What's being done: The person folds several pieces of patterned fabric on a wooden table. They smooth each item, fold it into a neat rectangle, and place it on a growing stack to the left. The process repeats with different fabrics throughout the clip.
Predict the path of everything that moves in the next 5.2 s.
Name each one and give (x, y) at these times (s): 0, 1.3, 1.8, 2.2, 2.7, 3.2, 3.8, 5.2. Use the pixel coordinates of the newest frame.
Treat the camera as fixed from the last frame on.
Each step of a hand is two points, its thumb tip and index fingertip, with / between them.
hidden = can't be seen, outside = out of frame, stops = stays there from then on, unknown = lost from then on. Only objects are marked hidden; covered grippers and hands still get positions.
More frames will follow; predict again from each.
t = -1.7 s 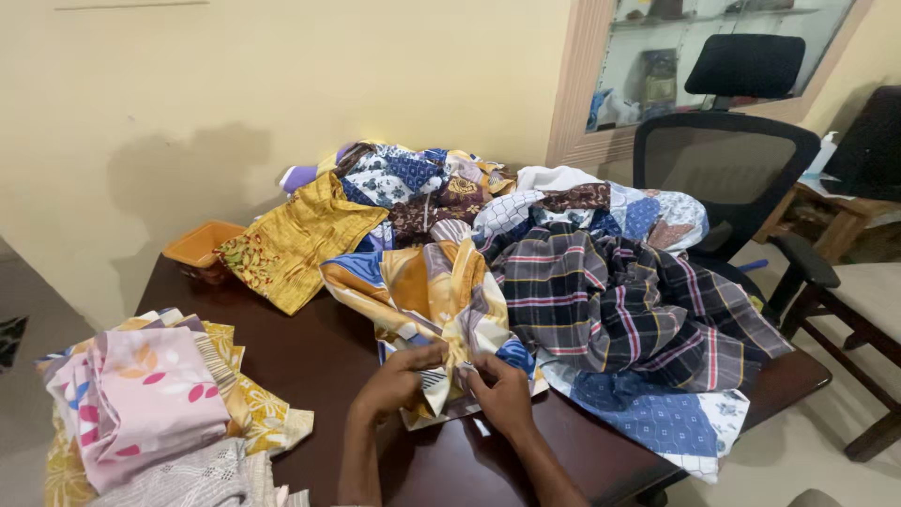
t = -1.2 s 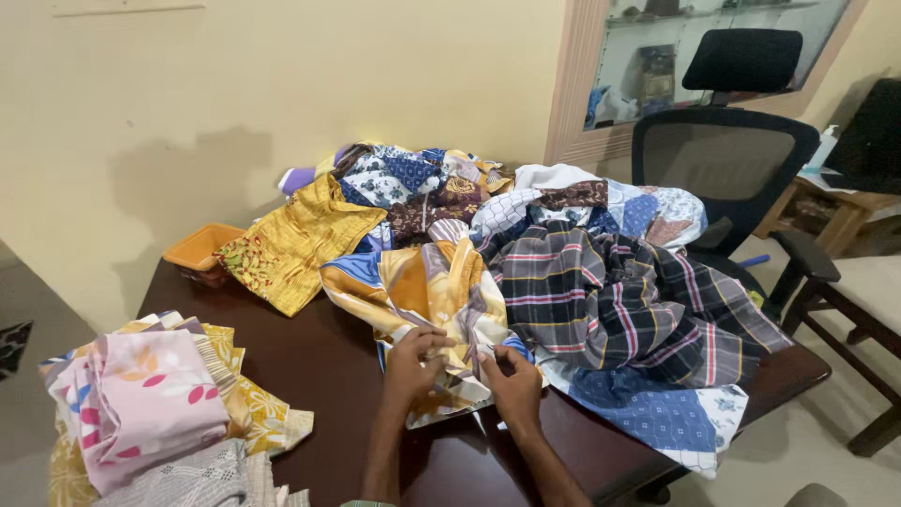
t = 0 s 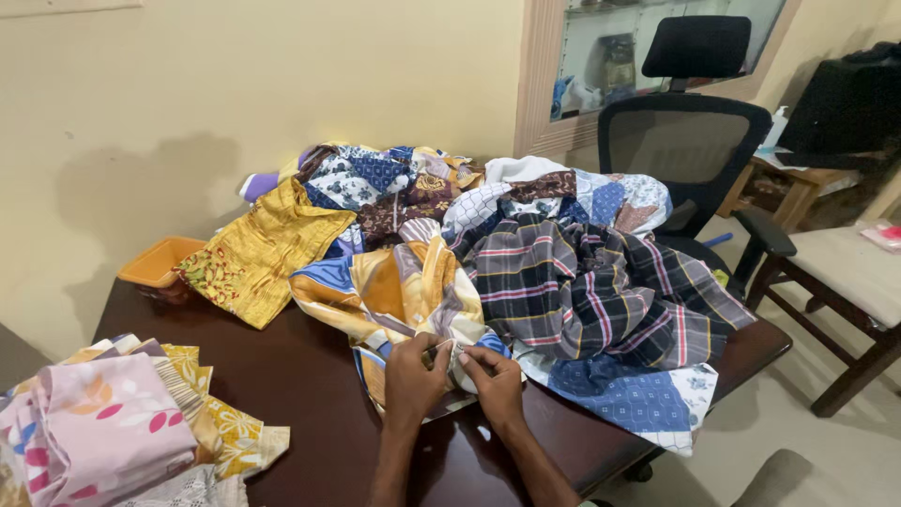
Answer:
orange, blue and white geometric pillowcase: (404, 310) (404, 315) (413, 330) (411, 332) (412, 333) (402, 333) (420, 338) (425, 337)
left hand: (451, 344)/(442, 343) (427, 370)/(438, 356) (398, 353)/(407, 320) (363, 330)/(354, 325) (355, 341)/(373, 342) (329, 336)/(324, 324) (390, 320)/(385, 329) (363, 314)/(360, 319)
right hand: (463, 359)/(461, 351) (481, 374)/(473, 368) (493, 392)/(482, 393) (506, 374)/(499, 375) (511, 368)/(503, 368) (485, 396)/(478, 396) (478, 420)/(471, 421) (509, 411)/(502, 413)

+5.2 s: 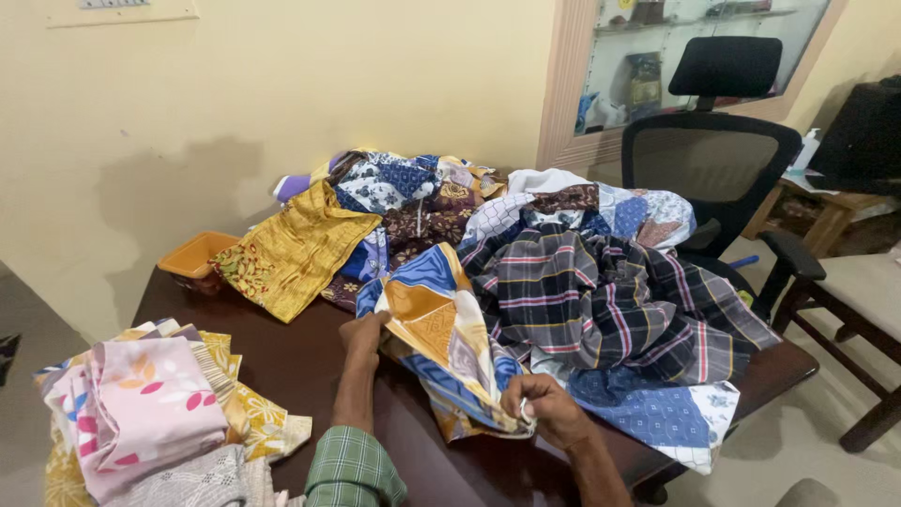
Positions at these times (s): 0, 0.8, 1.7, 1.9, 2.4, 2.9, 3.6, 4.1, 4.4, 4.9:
orange, blue and white geometric pillowcase: (448, 338) (418, 352) (458, 302) (459, 301) (453, 304) (456, 306) (447, 312) (447, 310) (446, 311) (451, 299)
left hand: (388, 313)/(384, 319) (280, 279)/(275, 290) (351, 359)/(349, 351) (349, 346)/(355, 346) (330, 346)/(330, 338) (329, 344)/(337, 347) (314, 360)/(302, 379) (331, 368)/(315, 371) (336, 365)/(322, 367) (351, 360)/(333, 356)
right hand: (528, 411)/(521, 413) (582, 259)/(575, 254) (580, 325)/(575, 321) (581, 329)/(576, 325) (581, 334)/(577, 329) (581, 333)/(578, 331) (578, 343)/(573, 338) (576, 342)/(572, 337) (555, 334)/(552, 333) (543, 299)/(537, 302)

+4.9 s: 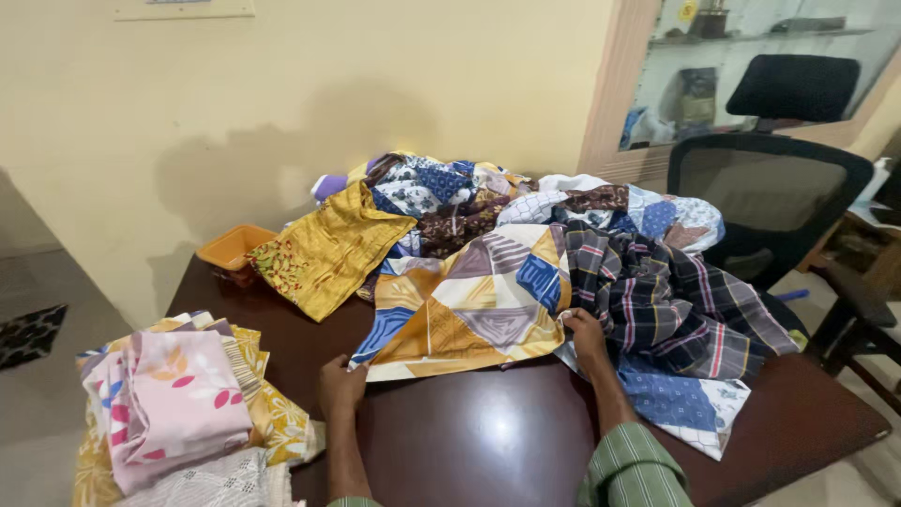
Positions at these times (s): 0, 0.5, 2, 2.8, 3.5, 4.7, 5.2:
orange, blue and white geometric pillowcase: (469, 306) (465, 301) (465, 403) (475, 422) (490, 424) (485, 419) (473, 430)
dark plaid cloth: (662, 300) (655, 293) (604, 278) stops
left hand: (366, 361)/(349, 355) (352, 350)/(355, 356) (558, 450)/(552, 387) (494, 353)/(490, 338) (394, 343)/(387, 336) (356, 323)/(346, 307) (396, 344)/(389, 327)
right hand: (563, 312)/(557, 315) (570, 308)/(564, 306) (582, 299)/(588, 318) (577, 356)/(589, 348) (618, 361)/(609, 341) (627, 335)/(621, 323) (594, 346)/(597, 326)

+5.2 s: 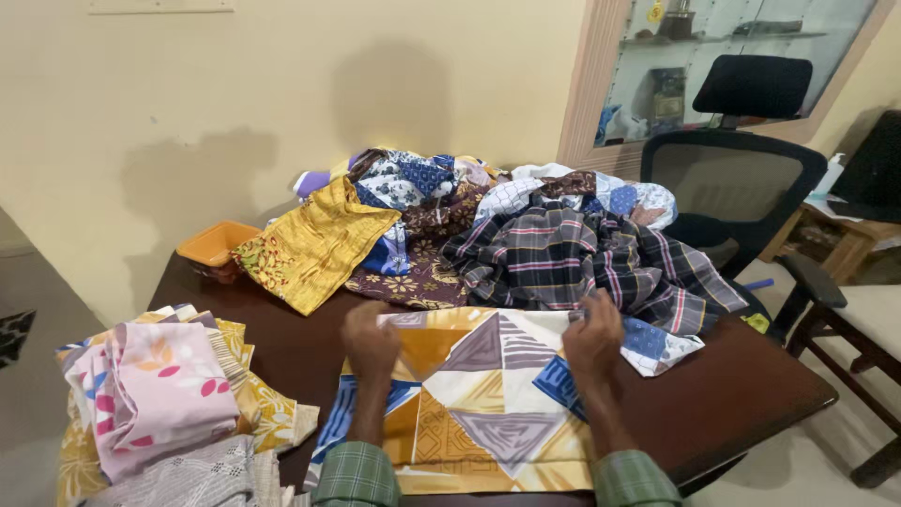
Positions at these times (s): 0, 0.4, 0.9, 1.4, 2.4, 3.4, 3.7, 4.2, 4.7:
orange, blue and white geometric pillowcase: (465, 401) (468, 396) (471, 397) (474, 398) (433, 395) (417, 400) (419, 399) (479, 397) (481, 397)
left hand: (388, 321)/(381, 304) (452, 352)/(430, 320) (493, 377)/(465, 338) (488, 380)/(459, 343) (490, 372)/(486, 351) (392, 357)/(372, 334) (414, 371)/(400, 355) (462, 347)/(456, 360) (448, 340)/(440, 325)
right hand: (579, 320)/(581, 300) (515, 349)/(525, 323) (543, 377)/(556, 347) (610, 404)/(634, 393) (497, 439)/(501, 395) (459, 410)/(475, 388) (473, 408)/(490, 382) (482, 434)/(500, 395) (502, 441)/(500, 410)

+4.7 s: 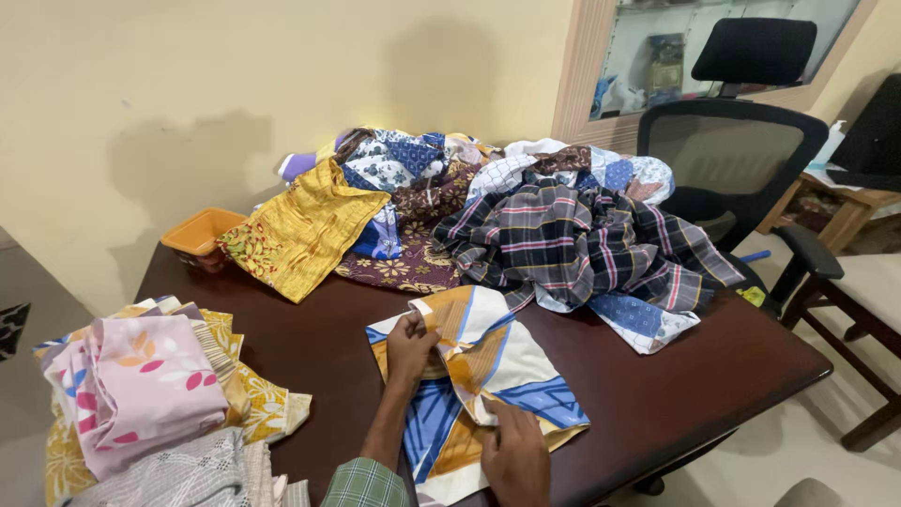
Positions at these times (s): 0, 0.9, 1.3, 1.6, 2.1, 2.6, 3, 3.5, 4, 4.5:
orange, blue and white geometric pillowcase: (472, 387) (447, 391) (453, 395) (474, 408) (485, 399) (498, 396) (498, 390) stops
left hand: (438, 330)/(430, 316) (374, 352)/(364, 321) (415, 338)/(417, 299) (479, 431)/(459, 355) (395, 338)/(382, 352) (377, 333)/(384, 356) (402, 371)/(399, 339) (388, 341)/(389, 327) (354, 324)/(349, 315) (464, 340)/(453, 316)
right hand: (493, 432)/(490, 402) (439, 442)/(447, 419) (514, 400)/(529, 367) (489, 368)/(509, 351) (476, 376)/(481, 323) (438, 372)/(461, 331) (443, 363)/(461, 327) (444, 361)/(460, 326) (443, 362)/(460, 326) (460, 355)/(486, 316)

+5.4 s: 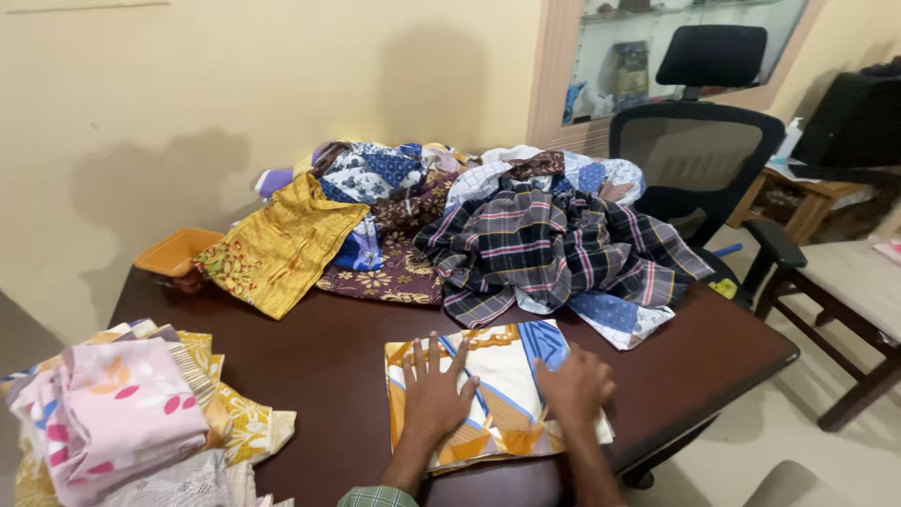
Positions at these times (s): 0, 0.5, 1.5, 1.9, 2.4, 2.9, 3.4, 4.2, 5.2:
orange, blue and white geometric pillowcase: (490, 393) (487, 396) (484, 395) (488, 397) (484, 397) (468, 399) (460, 394) (452, 399) (449, 392)
left hand: (477, 379)/(463, 339) (506, 392)/(477, 344) (509, 402)/(480, 349) (490, 401)/(477, 355) (499, 406)/(489, 361) (461, 356)/(462, 337) (430, 346)/(444, 337) (417, 342)/(417, 327) (426, 357)/(403, 355)
right hand: (537, 362)/(577, 345) (562, 382)/(580, 383) (575, 367)/(583, 373) (549, 390)/(585, 396) (551, 368)/(559, 341) (477, 401)/(467, 367) (481, 378)/(477, 344) (501, 379)/(506, 366) (480, 371)/(494, 350)

